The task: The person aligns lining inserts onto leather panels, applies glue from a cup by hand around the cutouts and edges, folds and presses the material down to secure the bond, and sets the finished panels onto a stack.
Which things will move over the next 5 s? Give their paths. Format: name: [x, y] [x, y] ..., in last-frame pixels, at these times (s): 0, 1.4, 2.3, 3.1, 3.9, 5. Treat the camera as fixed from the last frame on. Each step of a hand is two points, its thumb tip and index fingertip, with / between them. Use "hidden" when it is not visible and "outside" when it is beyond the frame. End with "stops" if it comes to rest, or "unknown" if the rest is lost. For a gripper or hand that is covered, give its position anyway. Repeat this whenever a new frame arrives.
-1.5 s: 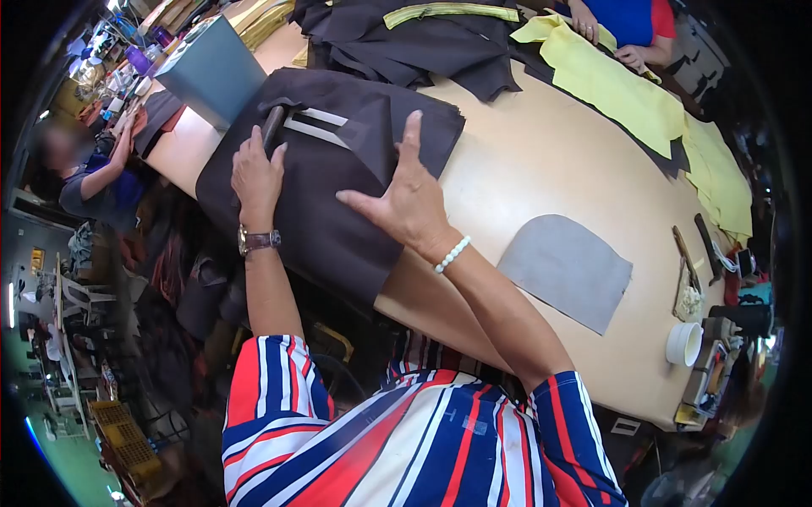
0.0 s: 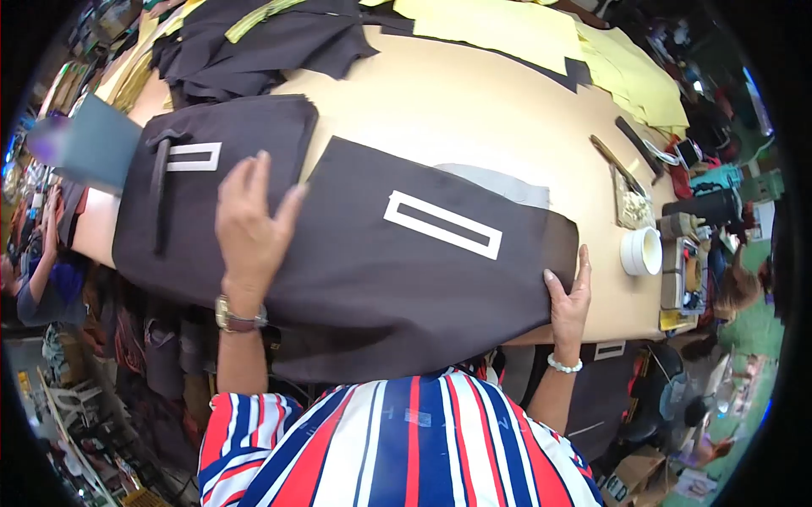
dark brown panel with white-framed slot: [412, 273] [483, 271] [484, 267] hidden hidden [466, 267]
left hand: [297, 188]/[262, 155] [433, 238]/[429, 190] [431, 239]/[430, 191] unknown
right hand: [549, 272]/[583, 246] [643, 254]/[677, 243] [656, 245]/[684, 248] [637, 264]/[671, 235] [629, 256]/[641, 249] [574, 250]/[559, 205]

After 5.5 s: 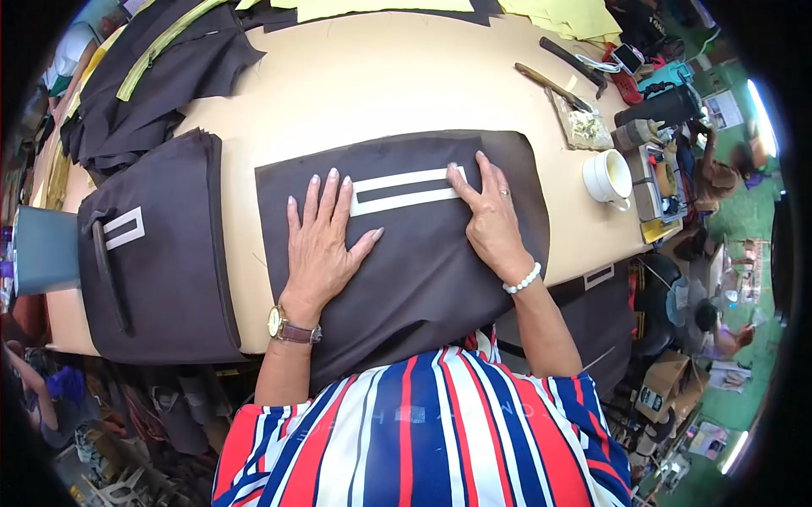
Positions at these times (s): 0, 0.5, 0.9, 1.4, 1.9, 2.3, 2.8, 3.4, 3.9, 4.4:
dark brown panel with white-framed slot: [400, 247] [402, 246] [400, 247] [389, 248] [389, 257] [393, 256] [401, 250] [402, 252] [419, 245] [404, 187]
left hand: [373, 234]/[345, 181] [374, 234]/[345, 181] [337, 245]/[289, 194] unknown
right hand: [478, 207]/[455, 171] [463, 215]/[473, 176] [479, 201]/[464, 160] [442, 214]/[430, 170] [376, 221]/[352, 181] [397, 211]/[345, 197] [422, 206]/[381, 201] [466, 223]/[420, 220] [535, 253]/[563, 224] [550, 58]/[547, 47]

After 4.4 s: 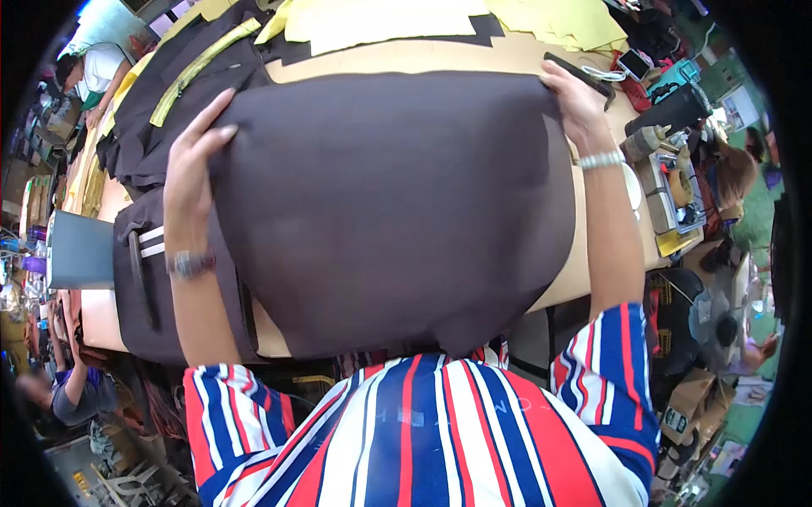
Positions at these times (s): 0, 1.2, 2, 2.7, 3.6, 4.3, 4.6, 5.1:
dark brown panel with white-framed slot: [400, 209] [430, 201] [422, 177] [412, 150] [401, 148] [430, 148] [428, 154] [421, 156]
left hand: [228, 134]/[234, 97] [314, 298]/[315, 269] [314, 131]/[316, 120] [308, 105]/[307, 99] [462, 147]/[456, 113] [492, 213]/[474, 147] [524, 247]/[530, 207] [331, 269]/[294, 251]
right hand: [539, 73]/[540, 63] [568, 237]/[585, 202] [531, 108]/[558, 85] [508, 78]/[538, 57] [505, 71]/[509, 43] [532, 225]/[555, 192] [544, 219]/[559, 192] [544, 209]/[566, 179]

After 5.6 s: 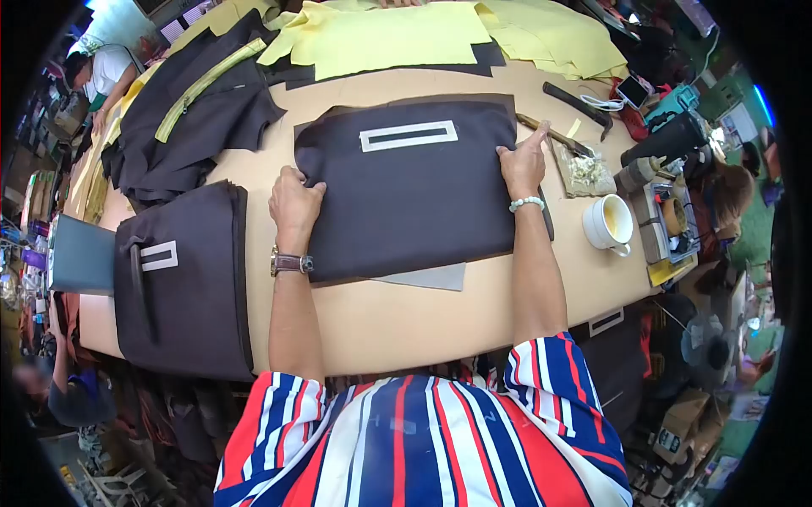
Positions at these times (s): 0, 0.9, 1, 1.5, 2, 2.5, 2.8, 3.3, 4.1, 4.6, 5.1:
dark brown panel with white-framed slot: [412, 190] [467, 146] [493, 139] [650, 353] [618, 390] [610, 373] [607, 361] stops
dark brown panel with white-framed slot: [184, 281] [184, 281] [184, 281] [184, 281] [184, 281] [184, 281] [184, 281] [184, 281] [168, 298] [157, 309] [163, 311]
dark metal bar weight: [140, 289] [140, 289] [140, 289] [140, 289] [140, 289] [140, 289] [140, 289] [140, 289] [140, 289] [140, 289] [127, 276]
left hand: [321, 186]/[294, 175] [294, 132]/[302, 100] [291, 125]/[298, 90] [558, 339]/[575, 338] [555, 391]/[568, 385] [538, 375]/[547, 365] [527, 393]/[528, 368] [517, 309]/[524, 274] [219, 277]/[213, 268] [204, 279]/[200, 271] [134, 282]/[121, 273]
right hand: [500, 148]/[551, 124] [604, 110]/[654, 95] [652, 137]/[703, 135] [661, 392]/[686, 383] [660, 386]/[679, 369] [635, 339]/[654, 330] [648, 329]/[667, 343] [638, 263]/[674, 271] [355, 216]/[343, 167] [190, 257]/[211, 196] [191, 250]/[204, 196]

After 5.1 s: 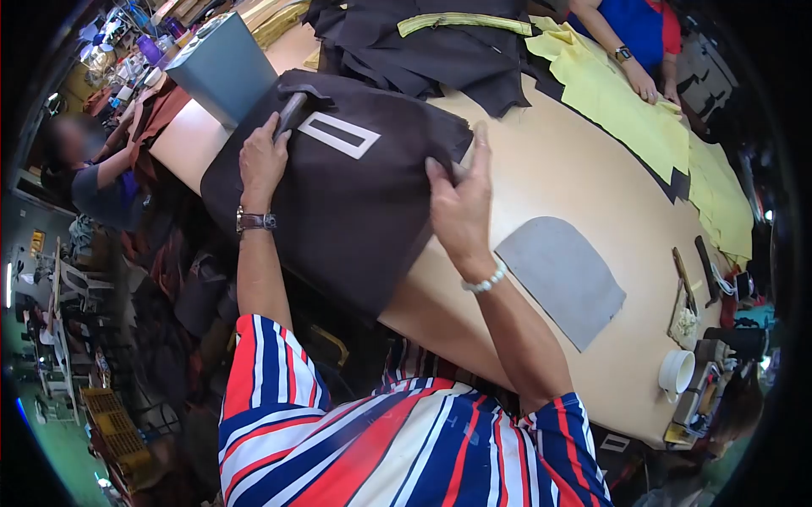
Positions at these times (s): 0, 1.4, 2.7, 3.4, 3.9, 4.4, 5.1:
dark brown panel with white-framed slot: [349, 190] [541, 315] [555, 340] [569, 326] [580, 330] stops
left hand: [285, 131]/[275, 113] [522, 227]/[498, 167] [482, 265]/[472, 211] [501, 266]/[501, 218] [543, 292]/[556, 265] stops
right hand: [433, 160]/[479, 126] [614, 325]/[653, 324] [616, 370]/[655, 371] [645, 329]/[682, 322] [660, 340]/[693, 333] [670, 373]/[680, 374] [688, 403]/[691, 382]

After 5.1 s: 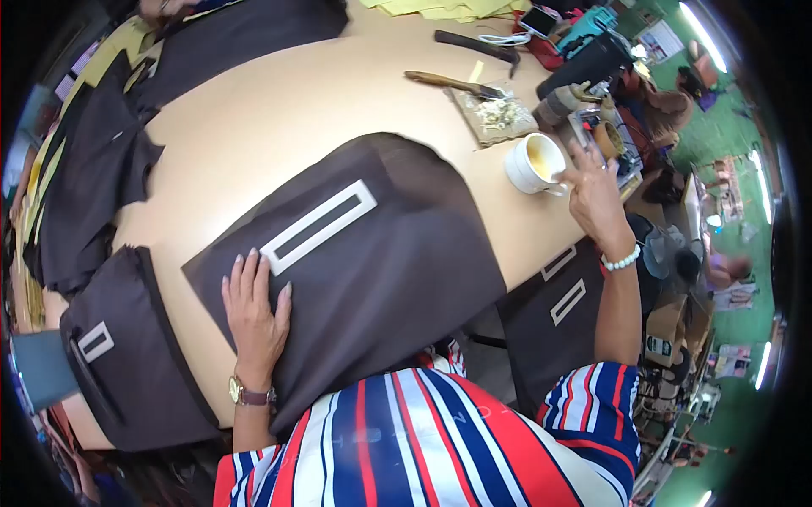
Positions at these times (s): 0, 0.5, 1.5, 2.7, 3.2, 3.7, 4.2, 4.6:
dark brown panel with white-framed slot: [355, 269] [325, 290] [325, 288] [317, 303] [322, 304] [328, 306] [357, 284] [353, 281]
left hand: [281, 290]/[264, 257] [286, 290]/[266, 257] [285, 291]/[266, 258] [286, 368]/[249, 338] [286, 368]/[249, 344] stops
right hand: [581, 184]/[561, 162] [395, 221]/[354, 198] [395, 203]/[355, 175] [311, 260]/[265, 247] [321, 248]/[277, 258] [327, 263]/[296, 282] [538, 176]/[559, 149] [532, 183]/[538, 176]

